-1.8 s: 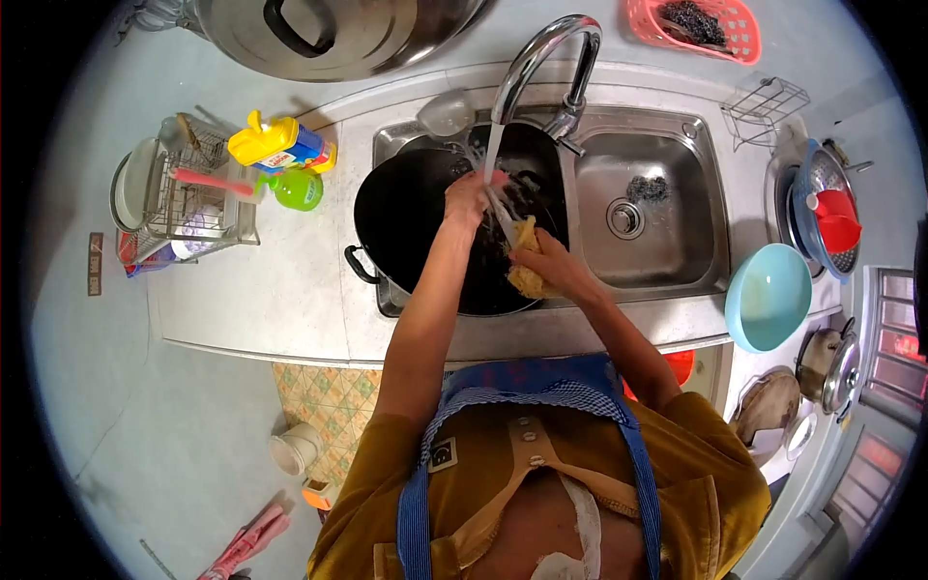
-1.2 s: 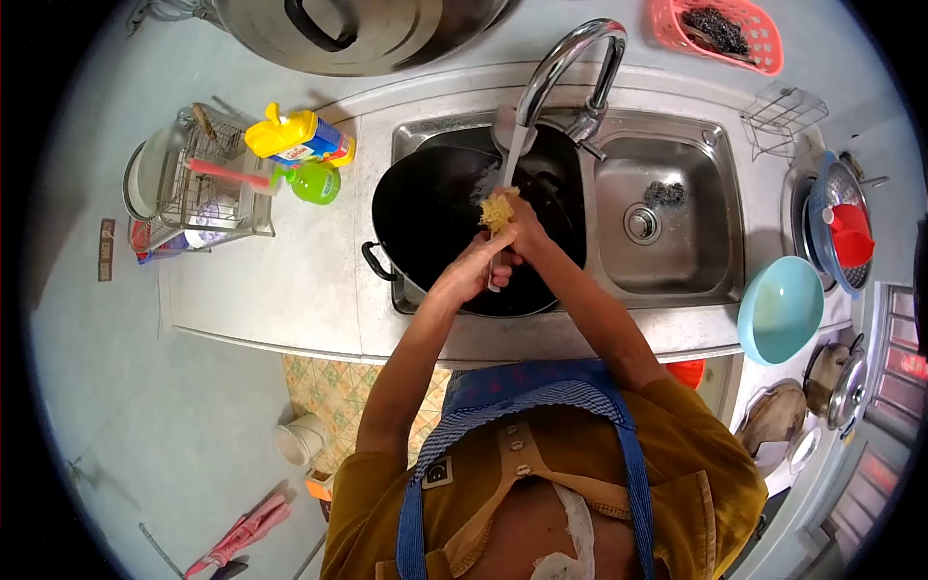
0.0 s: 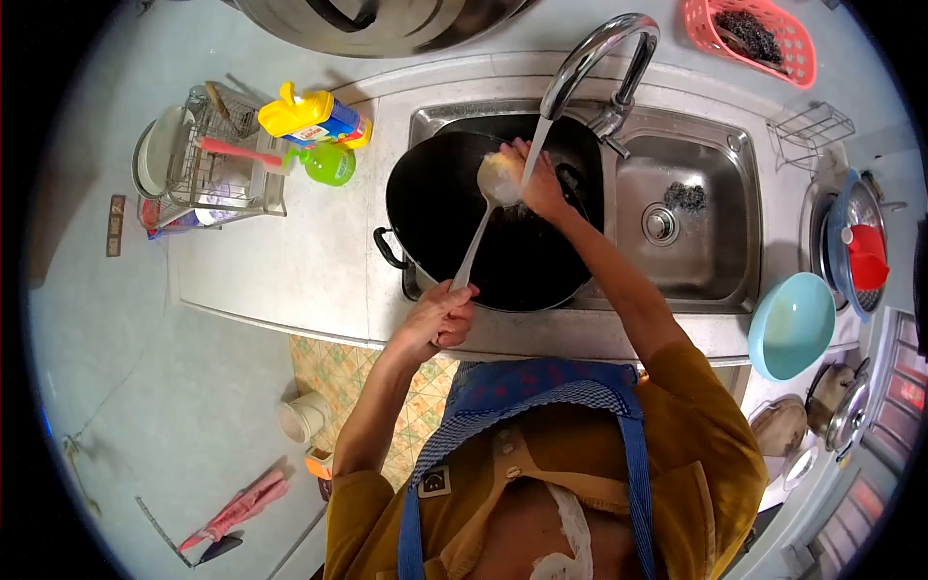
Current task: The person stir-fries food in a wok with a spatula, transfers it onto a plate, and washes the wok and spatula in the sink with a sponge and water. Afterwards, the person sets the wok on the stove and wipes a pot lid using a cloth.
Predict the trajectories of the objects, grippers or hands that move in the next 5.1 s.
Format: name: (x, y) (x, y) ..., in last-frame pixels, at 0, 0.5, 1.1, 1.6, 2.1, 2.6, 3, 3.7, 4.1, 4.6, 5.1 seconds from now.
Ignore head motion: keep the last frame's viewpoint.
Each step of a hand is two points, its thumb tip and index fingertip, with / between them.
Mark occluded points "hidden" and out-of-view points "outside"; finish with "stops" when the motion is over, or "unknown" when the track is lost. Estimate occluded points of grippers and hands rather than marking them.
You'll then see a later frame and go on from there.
metal spatula with black handle: (474, 244) (457, 237) (474, 245) (469, 228) (435, 207) (452, 205) (462, 232) (469, 233) (477, 218) (505, 160) (549, 163)
yellow sponge cloth: (500, 164) (542, 150) (507, 152) (508, 133) (487, 158) (437, 221) (489, 140) (469, 174) (442, 227) (513, 162) (571, 166)
left hand: (469, 286)/(475, 291) (439, 296)/(424, 293) (433, 306)/(422, 293) (429, 289)/(419, 277) (393, 265)/(397, 257) (411, 263)/(413, 248) (411, 296)/(410, 282) (471, 278)/(467, 290) (460, 271)/(447, 252) (487, 150)/(470, 96) (567, 137)/(571, 144)
right hand: (505, 177)/(497, 155) (542, 142)/(538, 132) (507, 154)/(506, 156) (509, 135)/(507, 141) (506, 159)/(502, 145) (454, 215)/(448, 204) (497, 144)/(499, 129) (485, 181)/(487, 168) (458, 235)/(462, 223) (504, 169)/(497, 165) (558, 159)/(557, 140)

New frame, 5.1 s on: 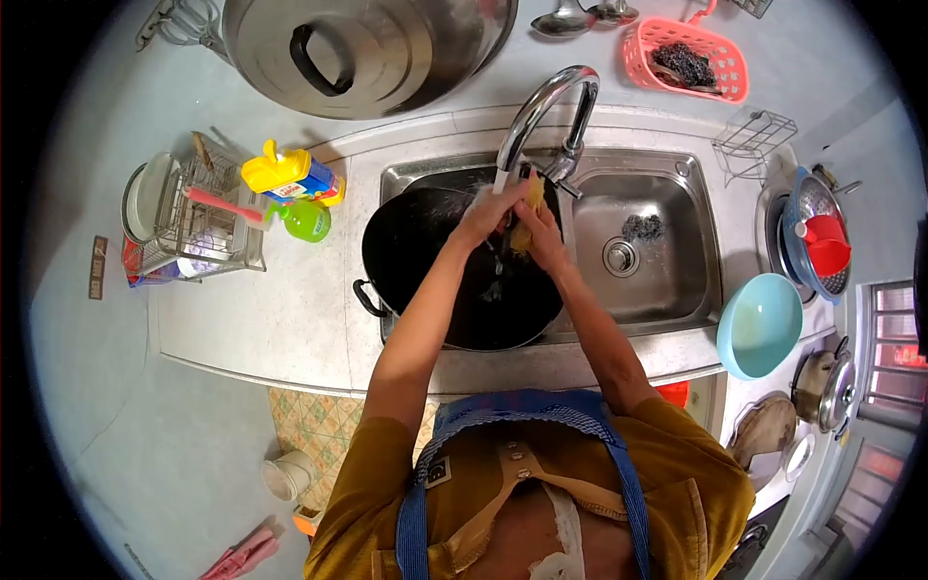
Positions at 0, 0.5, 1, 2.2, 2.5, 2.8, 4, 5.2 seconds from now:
metal spatula with black handle: (509, 210) (513, 194) (492, 210) (450, 117) outside (524, 7) hidden hidden
yellow sponge cloth: (528, 210) (540, 163) hidden hidden (623, 268) stops
left hand: (523, 184)/(528, 191) (503, 200)/(502, 197) (483, 196)/(489, 193) (364, 168)/(338, 131) (391, 201)/(382, 176) (425, 222)/(424, 202) (399, 206)/(386, 187) (360, 301)/(359, 297)
right hand: (517, 206)/(515, 188) (514, 162)/(521, 158) (474, 166)/(476, 151) (445, 113)/(439, 123) outside outside (665, 218)/(666, 215) (459, 269)/(460, 264)

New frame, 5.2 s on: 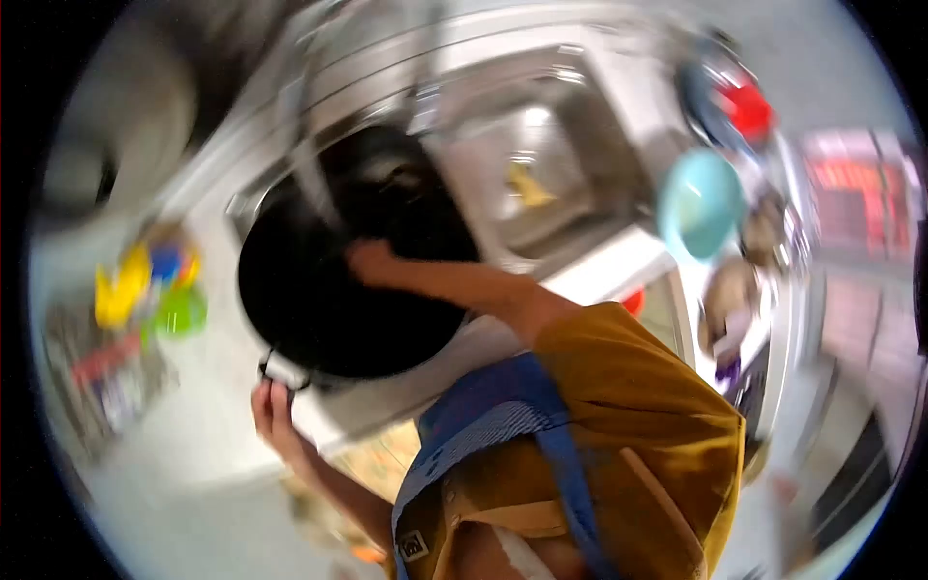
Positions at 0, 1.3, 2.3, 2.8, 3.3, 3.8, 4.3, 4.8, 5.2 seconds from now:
black wok: (355, 265) (370, 269) (370, 269) (370, 269) (370, 269) (346, 284) stops
silver steel wool scourer: hidden hidden hidden hidden hidden (280, 310) (297, 296) hidden hidden
left hand: (278, 387)/(273, 380) (707, 426)/(714, 411) (575, 459)/(572, 452) (312, 453)/(299, 434) (283, 401)/(279, 391) (283, 384)/(277, 383) stops
right hand: (356, 269)/(355, 262) (654, 457)/(654, 449) (670, 410)/(661, 400) (522, 354)/(510, 339) (398, 209)/(386, 208) (298, 310)/(290, 301) (317, 295)/(304, 281) (368, 247)/(360, 225) (372, 258)/(362, 245)

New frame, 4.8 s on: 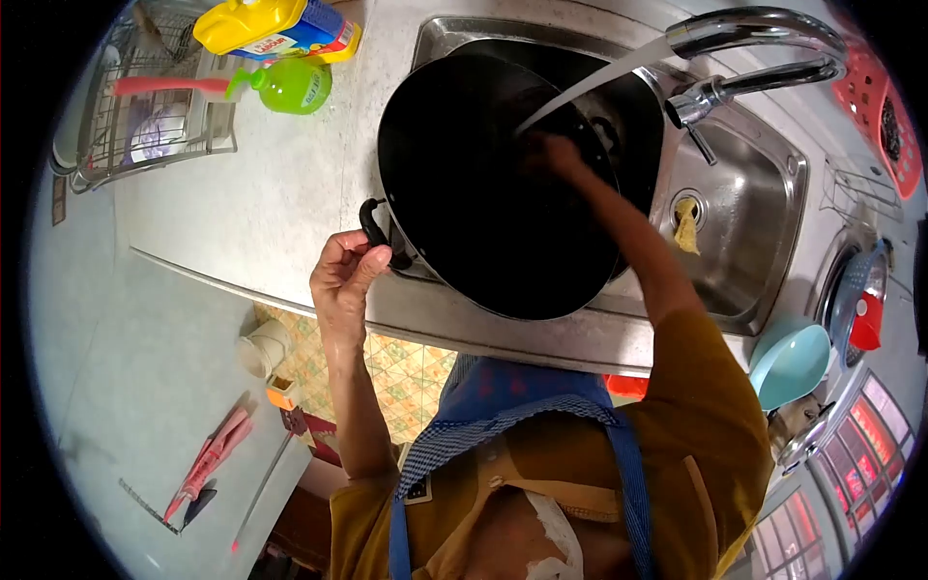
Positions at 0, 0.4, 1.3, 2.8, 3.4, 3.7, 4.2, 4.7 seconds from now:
yellow sponge cloth: (686, 226) (686, 226) (686, 226) (686, 226) (686, 226) (685, 217) (413, 176) (459, 194)
silver steel wool scourer: hidden hidden (446, 218) (474, 175) (695, 173) (696, 186) stops
right hand: (524, 163)/(528, 137) (521, 175)/(518, 156) (458, 216)/(459, 189) (479, 196)/(482, 170) (709, 187)/(711, 186) (688, 228)/(696, 224) (428, 177)/(433, 168) (471, 191)/(464, 186)

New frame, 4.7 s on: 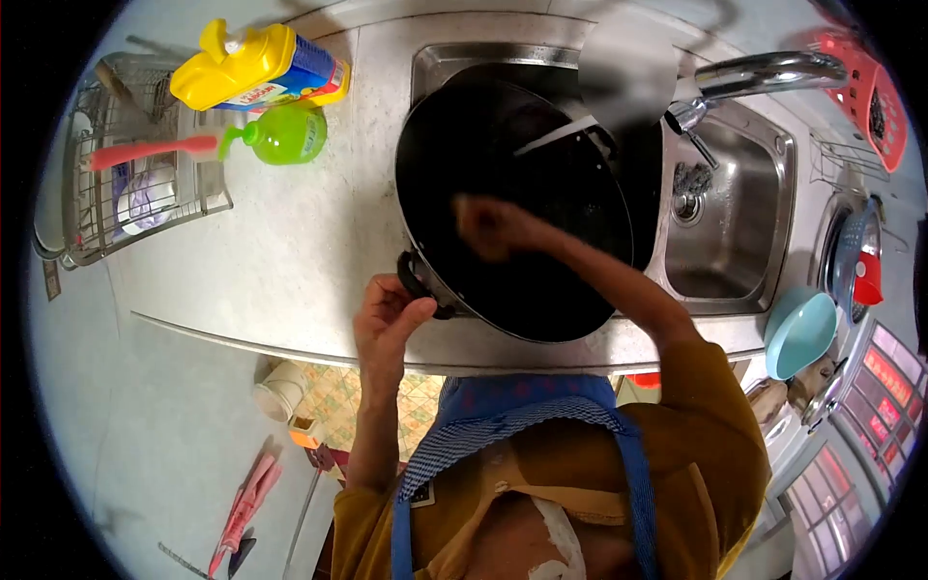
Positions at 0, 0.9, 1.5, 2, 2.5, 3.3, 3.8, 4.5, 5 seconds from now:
black wok: (515, 210) (511, 212) (522, 218) (538, 219) (604, 286) (531, 488) outside (628, 574) outside
yellow sponge cloth: (476, 226) (568, 197) (597, 227) (551, 126) (549, 141) (542, 179) (538, 179) (584, 179) (558, 196)
left hand: (430, 302)/(416, 285) (428, 301)/(417, 277) (429, 303)/(424, 274) (428, 304)/(429, 277) (534, 306)/(528, 254) outside/(245, 572) unknown
right hand: (487, 221)/(478, 217) (562, 205)/(554, 189) (591, 230)/(579, 218) (540, 143)/(536, 124) (555, 255)/(545, 231) (522, 149)/(504, 140) (522, 149)/(500, 130) (545, 141)/(517, 129) (523, 145)/(524, 139)

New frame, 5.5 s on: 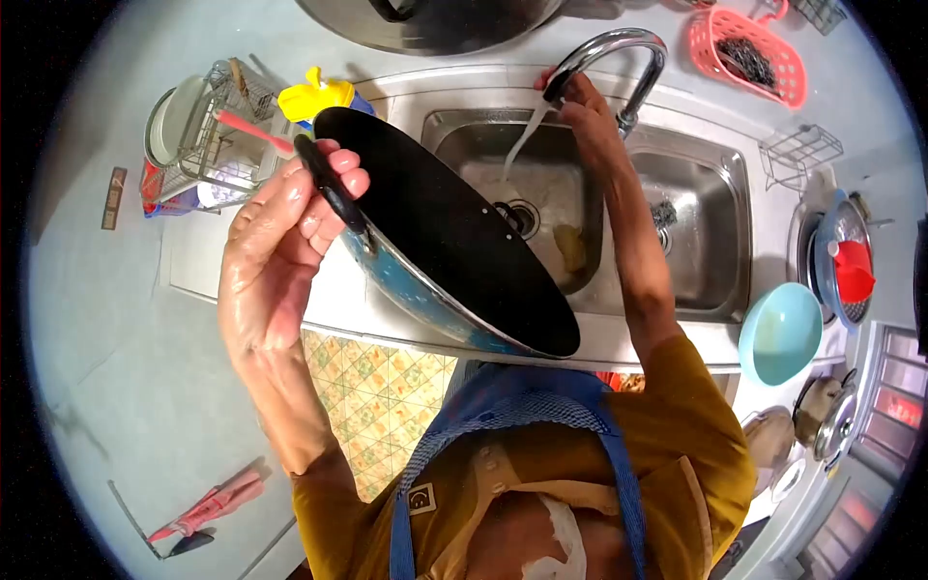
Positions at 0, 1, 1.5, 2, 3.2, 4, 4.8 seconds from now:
black wok: (442, 236) (476, 275) (619, 328) (587, 333) (600, 339) (656, 327) (620, 312)
curved chrome faucet spout: (606, 42) (624, 77) stops
left hand: (293, 178)/(325, 149) (306, 232)/(323, 232) (552, 200)/(559, 198) (515, 190)/(519, 194) (542, 226)/(544, 232) (579, 238)/(576, 227) (563, 225)/(568, 227)
right hand: (565, 114)/(548, 78) (646, 215)/(640, 228) (791, 442)/(771, 446) (762, 426)/(748, 435) (796, 425)/(776, 416) (849, 399)/(833, 375) (848, 390)/(830, 369)

